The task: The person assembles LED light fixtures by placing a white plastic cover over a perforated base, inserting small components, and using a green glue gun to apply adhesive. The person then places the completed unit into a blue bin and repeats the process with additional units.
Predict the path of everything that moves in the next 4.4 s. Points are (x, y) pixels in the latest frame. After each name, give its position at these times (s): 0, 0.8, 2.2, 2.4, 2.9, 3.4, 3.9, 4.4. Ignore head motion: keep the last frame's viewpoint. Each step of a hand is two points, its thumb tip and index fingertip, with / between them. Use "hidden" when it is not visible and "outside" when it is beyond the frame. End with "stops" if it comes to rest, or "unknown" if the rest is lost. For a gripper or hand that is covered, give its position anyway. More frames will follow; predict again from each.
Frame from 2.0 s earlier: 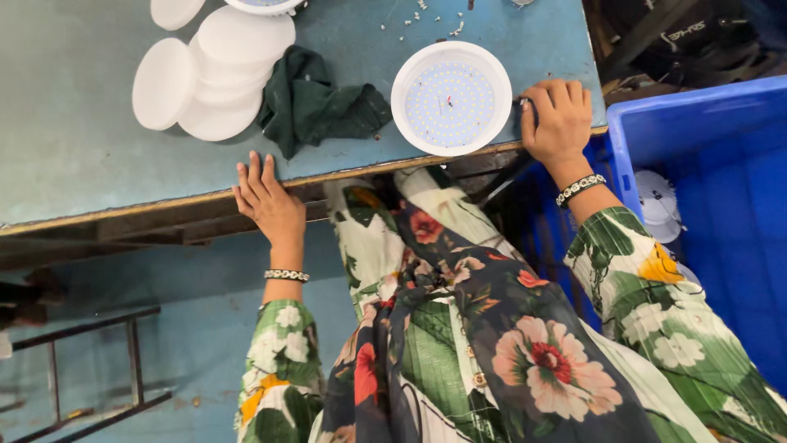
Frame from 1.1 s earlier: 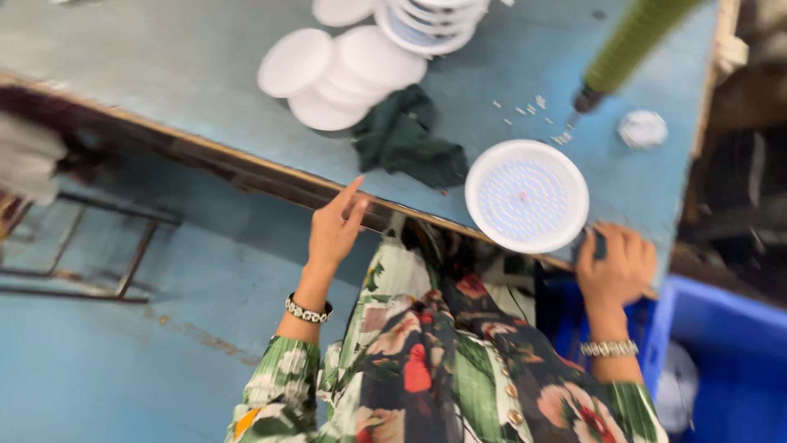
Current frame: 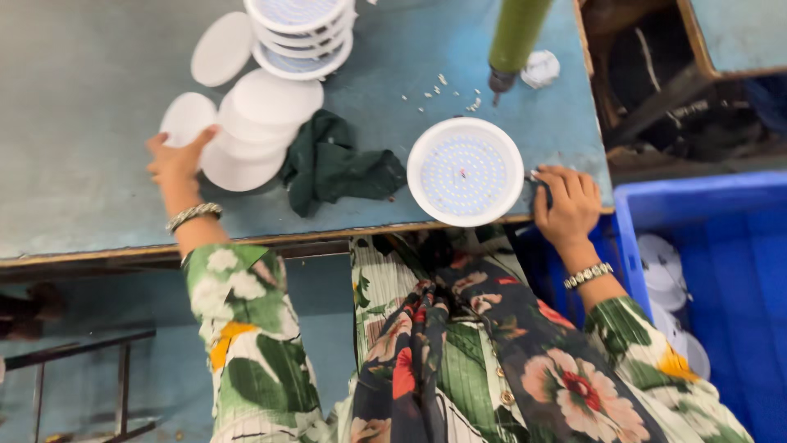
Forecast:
white round plastic cover: (188, 121) (372, 208) (494, 218) (492, 221) (481, 228) (483, 220) (487, 217) (488, 209)
left hand: (213, 134)/(161, 140) (380, 260)/(391, 214) (455, 257)/(437, 206) (434, 241)/(440, 205) (410, 223)/(433, 199) (379, 339)/(369, 315) (385, 407)/(392, 385) (364, 360)/(363, 356)
right hand: (542, 182)/(539, 172) (534, 204)/(537, 199) (567, 210)/(565, 187) (568, 216)/(541, 174) (549, 237)/(497, 196) (550, 233)/(504, 210) (552, 235)/(509, 208) (548, 232)/(516, 199)

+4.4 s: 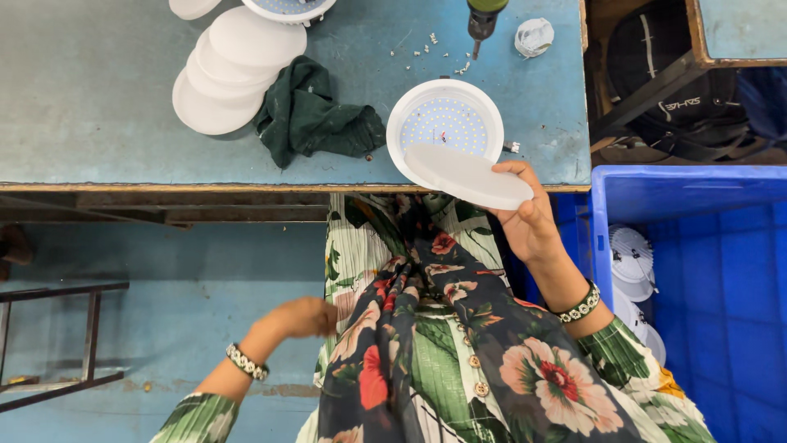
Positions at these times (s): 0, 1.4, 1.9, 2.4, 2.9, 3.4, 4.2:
white round plastic cover: (469, 176) (443, 132) (439, 129) (438, 129) (437, 130) (441, 132) (452, 123)
left hand: (333, 324)/(333, 320) (414, 164)/(401, 123) (407, 157)/(397, 128) (404, 156)/(395, 130) (404, 158)/(396, 137) (406, 159)/(402, 145) (451, 120)/(435, 82)
right hand: (526, 204)/(498, 167) (464, 187)/(479, 107) (459, 185)/(475, 105) (456, 181)/(472, 104) (460, 173)/(468, 107) (465, 145)/(468, 114) (439, 137)/(458, 89)

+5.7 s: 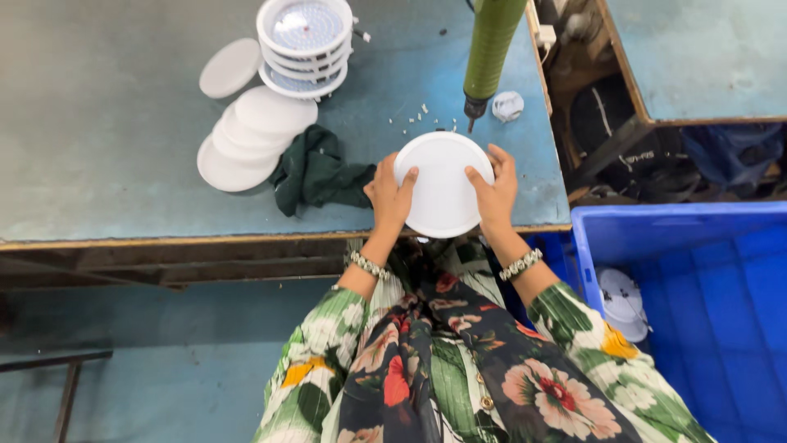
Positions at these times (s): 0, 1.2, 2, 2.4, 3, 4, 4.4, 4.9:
white round plastic cover: (443, 183) (440, 204) (457, 220) (461, 217) (462, 232) (449, 240) stops
white round LED light base: (443, 185) (441, 185) (445, 208) (449, 208) (454, 217) (446, 230) stops
left hand: (415, 170)/(402, 155) (425, 211)/(413, 173) (448, 223)/(448, 184) (455, 225)/(453, 185) (448, 231)/(453, 178) (449, 240)/(442, 207) (452, 238)/(442, 206) (454, 236)/(441, 206)
right hand: (466, 169)/(490, 148) (458, 207)/(469, 184) (456, 218)/(467, 200) (547, 202)/(522, 181) (445, 233)/(459, 196) (454, 210)/(448, 198) stops

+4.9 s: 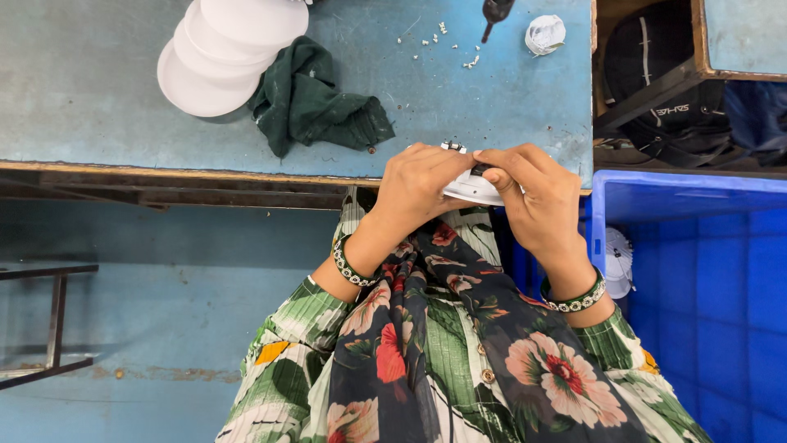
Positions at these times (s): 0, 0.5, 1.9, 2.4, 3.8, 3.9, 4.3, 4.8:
small silver screw: hidden hidden (476, 62) (501, 54) (517, 214) (502, 203) (479, 189) (476, 190)
left hand: (478, 196)/(470, 161) (480, 195)/(478, 146) (475, 198)/(475, 134) (480, 199)/(480, 127) (485, 193)/(481, 122) (485, 193)/(480, 120) (488, 190)/(483, 120) (491, 194)/(487, 121)
right hand: (483, 167)/(481, 151) (486, 162)/(492, 144) (481, 71)/(478, 60) (503, 54)/(501, 55) (540, 205)/(533, 198) (518, 194)/(509, 190) (491, 192)/(485, 185) (489, 192)/(480, 186)

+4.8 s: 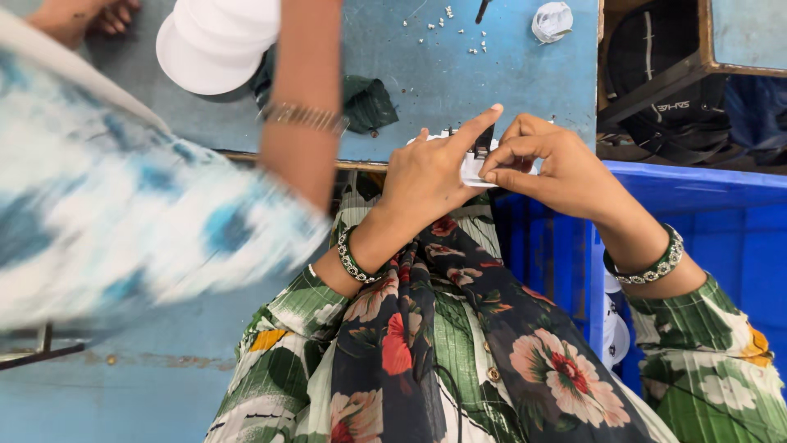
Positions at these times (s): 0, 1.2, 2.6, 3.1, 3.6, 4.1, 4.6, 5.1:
white round plastic cover: (477, 185) (479, 182) (496, 172) (490, 169) (491, 168) (489, 165) (502, 140) (432, 103)
white round LED light base: (475, 165) (475, 167) (486, 157) (482, 154) (482, 153) (485, 150) (490, 127) (432, 99)
green electric screwdriver: hidden hidden (534, 1) (689, 109) (663, 124) (657, 141) (737, 53) (638, 13)
left hand: (496, 181)/(496, 105) (493, 181)/(497, 104) (495, 179)/(497, 96) (490, 176)/(497, 90) (492, 175)/(497, 90) (499, 167)/(502, 83) (497, 147)/(488, 61) (391, 109)/(374, 85)
right hand: (495, 179)/(486, 172) (493, 181)/(484, 171) outside (613, 80)/(672, 33) (591, 92)/(642, 71) (578, 105)/(639, 87) (652, 14)/outside (601, 55)/(682, 3)

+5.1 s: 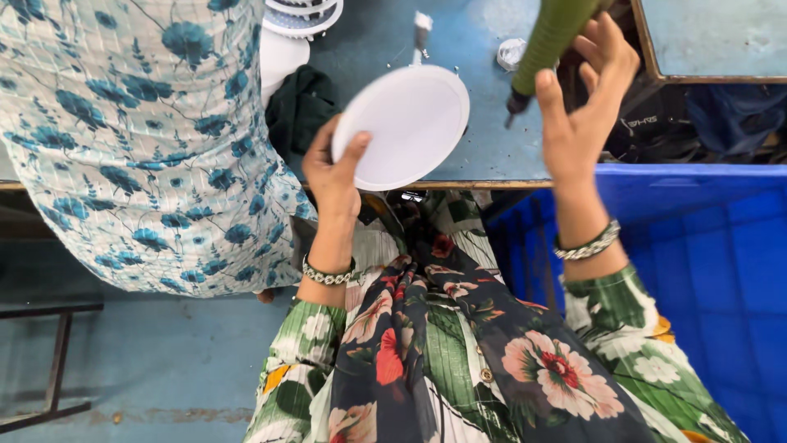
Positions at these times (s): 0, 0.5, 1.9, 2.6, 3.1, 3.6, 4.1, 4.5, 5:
white round plastic cover: (402, 128) (435, 151) (436, 171) (446, 167) (458, 176) (459, 178) (450, 185) (453, 190) (449, 176)
white round LED light base: (402, 124) (436, 127) (435, 159) (440, 156) (453, 163) (454, 166) (444, 170) (446, 175) (441, 160)
green electric screwdriver: (556, 37) outside outside outside outside outside outside outside hidden
left hand: (365, 135)/(349, 116) (391, 164)/(380, 137) (437, 177)/(440, 126) (441, 172)/(447, 129) (453, 183)/(457, 135) (459, 192)/(447, 117) (450, 194)/(446, 119) (454, 181)/(443, 117) (447, 177)/(436, 106)
right hand: (538, 74)/(598, 27) (467, 158)/(487, 124) (447, 172)/(447, 136) (444, 173)/(440, 132) (445, 174)/(460, 147) (467, 136)/(478, 146) (460, 131)/(466, 143) (442, 203)/(462, 171) (552, 351)/(521, 334)

